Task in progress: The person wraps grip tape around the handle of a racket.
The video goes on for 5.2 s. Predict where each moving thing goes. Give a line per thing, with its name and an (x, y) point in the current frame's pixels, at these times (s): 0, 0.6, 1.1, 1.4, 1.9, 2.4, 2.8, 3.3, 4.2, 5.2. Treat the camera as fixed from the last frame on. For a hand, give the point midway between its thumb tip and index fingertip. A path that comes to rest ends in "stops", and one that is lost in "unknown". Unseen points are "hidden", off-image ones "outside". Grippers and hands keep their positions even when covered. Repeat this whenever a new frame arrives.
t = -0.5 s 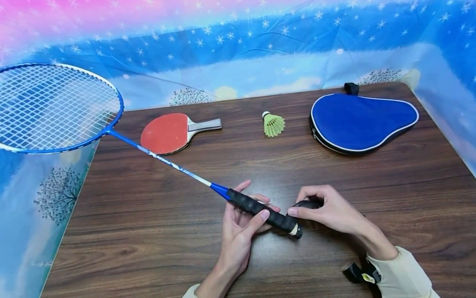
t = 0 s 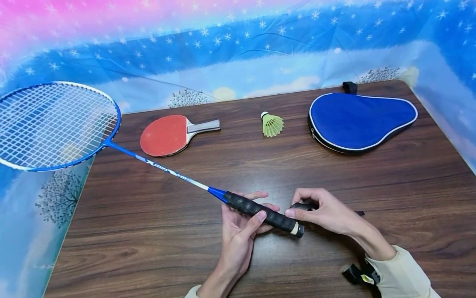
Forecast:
blue and white badminton racket: (144, 160) (165, 138) (155, 143) (146, 143) (147, 144) (159, 152) (161, 152) (155, 155) (152, 154) (147, 162)
left hand: (248, 200) (249, 194) (256, 198) (254, 198) (252, 197) (252, 198) (253, 198) (257, 198) stops

